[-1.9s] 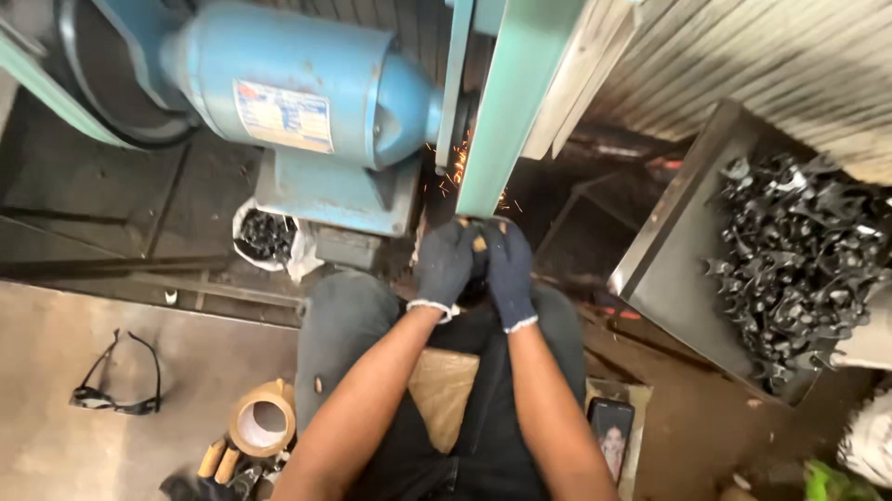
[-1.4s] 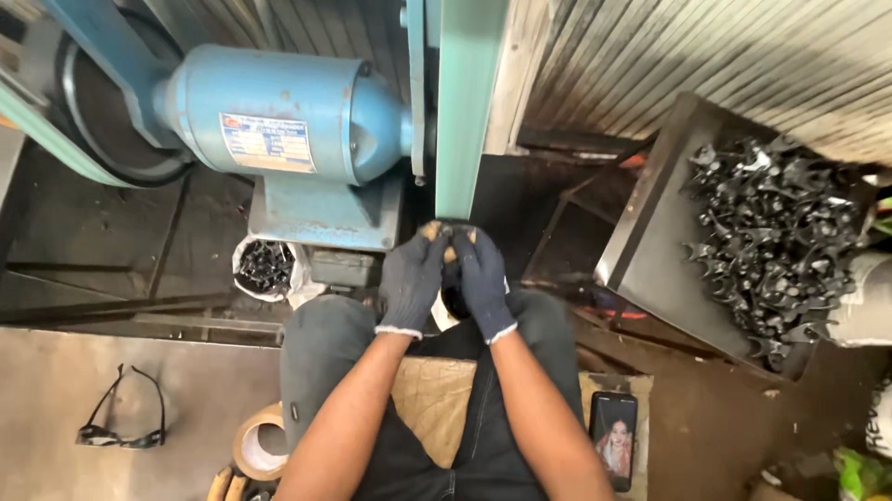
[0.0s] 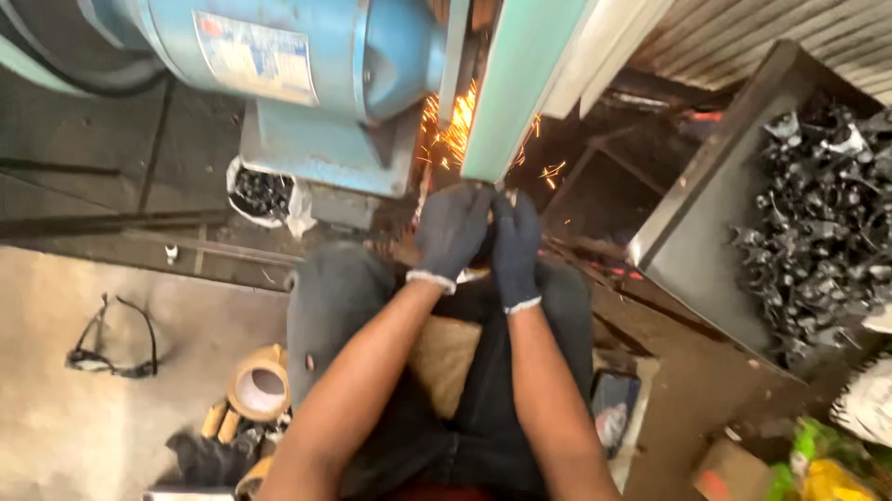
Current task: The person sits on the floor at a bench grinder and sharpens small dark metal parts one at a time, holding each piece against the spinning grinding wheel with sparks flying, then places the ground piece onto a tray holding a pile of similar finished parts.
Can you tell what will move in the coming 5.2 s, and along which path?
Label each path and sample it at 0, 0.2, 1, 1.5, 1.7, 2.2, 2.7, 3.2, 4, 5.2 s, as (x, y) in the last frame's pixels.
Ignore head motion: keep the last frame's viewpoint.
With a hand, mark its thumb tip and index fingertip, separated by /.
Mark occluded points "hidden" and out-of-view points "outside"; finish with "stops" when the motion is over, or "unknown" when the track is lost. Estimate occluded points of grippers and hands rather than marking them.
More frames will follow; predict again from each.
small dark forked metal part: (486, 188) (494, 179) (467, 178) (487, 176) (501, 180) (479, 222) (470, 195) (484, 198) (482, 213) (503, 180)
left hand: (483, 191)/(478, 201) (486, 192)/(482, 188) (455, 185)/(447, 190) (478, 186)/(471, 192) (493, 189)/(486, 189) (467, 217)/(464, 218) (456, 194)/(458, 205) (469, 205)/(470, 206) (469, 210)/(471, 222) (490, 192)/(506, 188)
right hand: (500, 199)/(496, 201) (502, 193)/(498, 194) (476, 182)/(476, 187) (504, 178)/(497, 182) (522, 179)/(521, 169) (473, 237)/(485, 201) (461, 204)/(458, 185) (477, 222)/(472, 188) (470, 239)/(466, 201) (515, 153)/(517, 142)

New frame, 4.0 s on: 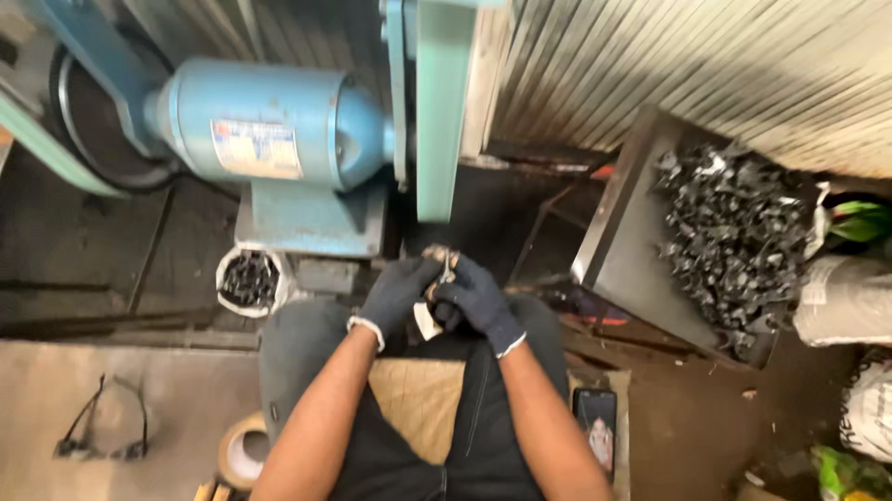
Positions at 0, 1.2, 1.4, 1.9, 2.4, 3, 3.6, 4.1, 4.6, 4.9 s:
small dark forked metal part: (446, 263) (459, 234) (454, 241) hidden hidden hidden hidden hidden hidden hidden
small dark forked metal part: hidden hidden hidden hidden hidden hidden (481, 380) (466, 354) (443, 338) (454, 329)
left hand: (434, 262)/(439, 274) (450, 245)/(463, 242) (443, 257)/(454, 244) (471, 313)/(462, 292) (454, 326)/(446, 317) (483, 327)/(473, 316) (483, 358)/(487, 342) (473, 316)/(476, 320) (442, 305)/(454, 308) (443, 310)/(456, 315)
right hand: (437, 285)/(431, 254) (465, 211)/(465, 203) (471, 223)/(469, 210) (705, 316)/(752, 327) (623, 290)/(636, 278) (669, 289)/(694, 282) (579, 385)/(599, 361) (560, 326)/(585, 304) (450, 347)/(459, 315) (455, 339)/(462, 316)

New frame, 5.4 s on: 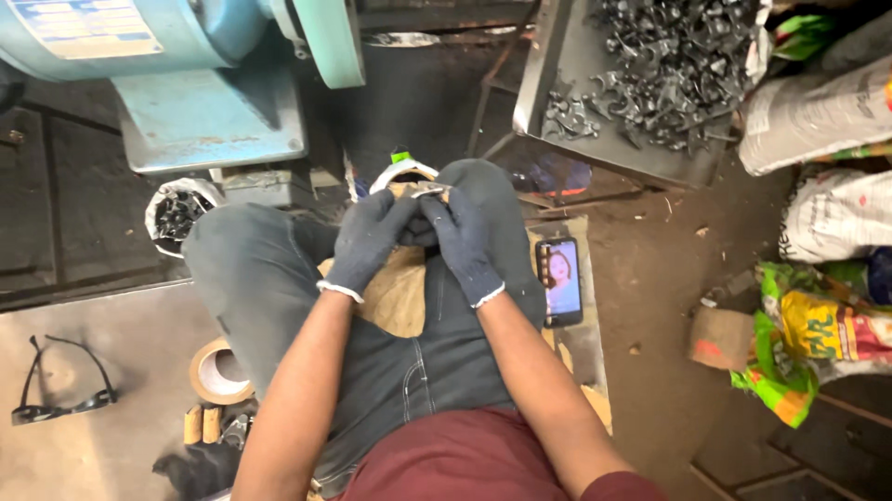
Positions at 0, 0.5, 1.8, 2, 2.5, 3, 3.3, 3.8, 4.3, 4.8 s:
small dark forked metal part: (425, 192) (373, 132) (369, 117) (408, 113) (371, 135) (362, 130) (378, 115) (375, 138) (355, 135) (379, 124)
left hand: (411, 200)/(405, 213) (363, 145)/(350, 157) (366, 122)/(363, 132) (391, 126)/(382, 136) (364, 127)/(362, 128) (356, 139)/(356, 148) (377, 126)/(374, 131) (366, 151)/(355, 143) (344, 138)/(340, 142) (363, 126)/(360, 133)
right hand: (427, 204)/(425, 191) (384, 137)/(378, 137) (386, 118)/(381, 115) (409, 121)/(405, 115) (383, 140)/(385, 143) (375, 137)/(372, 138) (390, 124)/(390, 128) (380, 138)/(375, 141) (368, 135)/(368, 142) (387, 120)/(384, 126)

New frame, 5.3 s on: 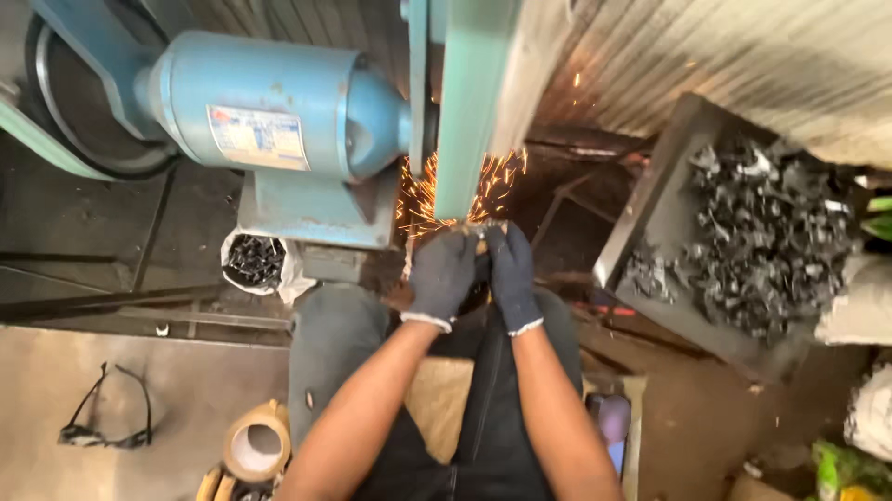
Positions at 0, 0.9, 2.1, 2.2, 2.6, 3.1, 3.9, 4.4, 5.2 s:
small dark forked metal part: (478, 228) (448, 253) (453, 254) (458, 266) (446, 229) (466, 253) hidden hidden hidden
left hand: (474, 237)/(466, 244) (438, 252)/(441, 261) (443, 244)/(444, 251) (446, 256)/(452, 265) (437, 241)/(447, 243) (456, 254)/(455, 262) (460, 269)/(449, 267) (496, 308)/(483, 302) (455, 279)/(449, 249)
right hand: (492, 234)/(486, 230) (444, 261)/(436, 244) (447, 273)/(443, 239) (449, 282)/(443, 248) (444, 238)/(434, 231) (474, 250)/(480, 226) (587, 257)/(601, 244) (650, 264)/(678, 239) (480, 274)/(471, 270)

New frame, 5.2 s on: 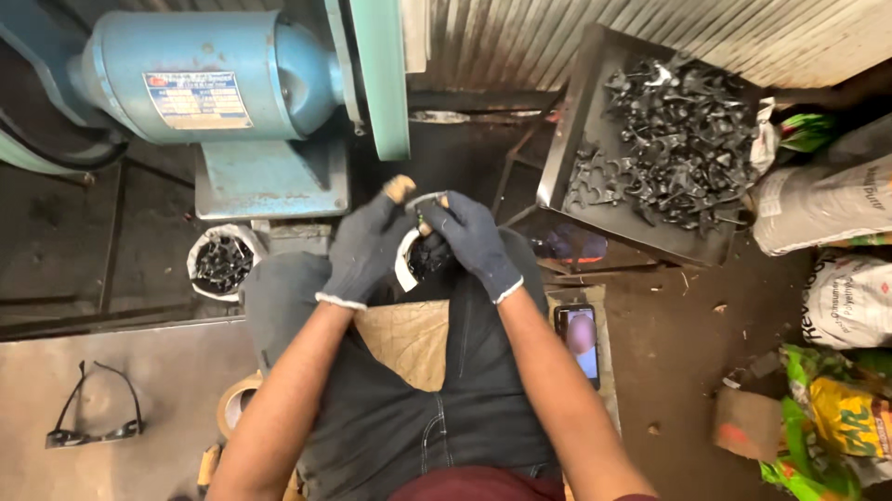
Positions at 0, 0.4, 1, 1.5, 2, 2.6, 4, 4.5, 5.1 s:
small dark forked metal part: (424, 202) (381, 192) (450, 197) (409, 182) (412, 200) (403, 193) (396, 193) (410, 186) (409, 218)
left hand: (410, 222)/(402, 197) (374, 204)/(371, 202) (432, 198)/(428, 208) (405, 182)/(402, 193) (410, 199)/(397, 211) (395, 190)/(394, 204) (387, 192)/(384, 202) (409, 194)/(407, 205) (400, 199)/(394, 214)
right hand: (433, 214)/(425, 213) (394, 196)/(390, 196) (450, 207)/(446, 195) (421, 188)/(415, 186) (424, 209)/(422, 205) (413, 203)/(410, 202) (407, 198)/(405, 196) (423, 178)/(419, 182) (414, 230)/(418, 194)

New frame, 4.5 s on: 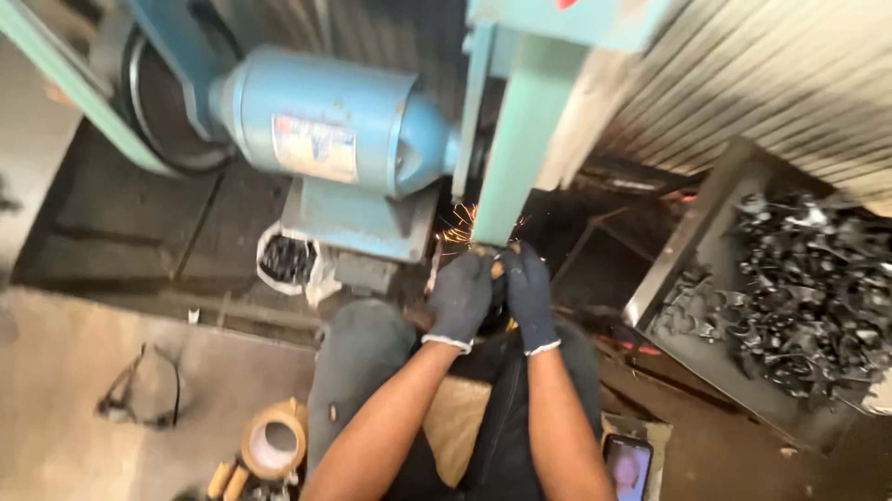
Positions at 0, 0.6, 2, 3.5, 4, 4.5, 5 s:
small dark forked metal part: (492, 252) (483, 288) (485, 259) (498, 275) (505, 247) hidden hidden
left hand: (489, 258)/(482, 266) (480, 270)/(468, 278) (475, 264)/(471, 266) (488, 274)/(480, 287) (490, 268)/(502, 257) (512, 333)/(498, 324) (497, 334)/(506, 309)
right hand: (509, 250)/(502, 251) (484, 302)/(499, 266) (477, 275)/(475, 253) (503, 275)/(516, 252) (525, 240)/(524, 227) (655, 313)/(679, 307) (491, 319)/(514, 307)

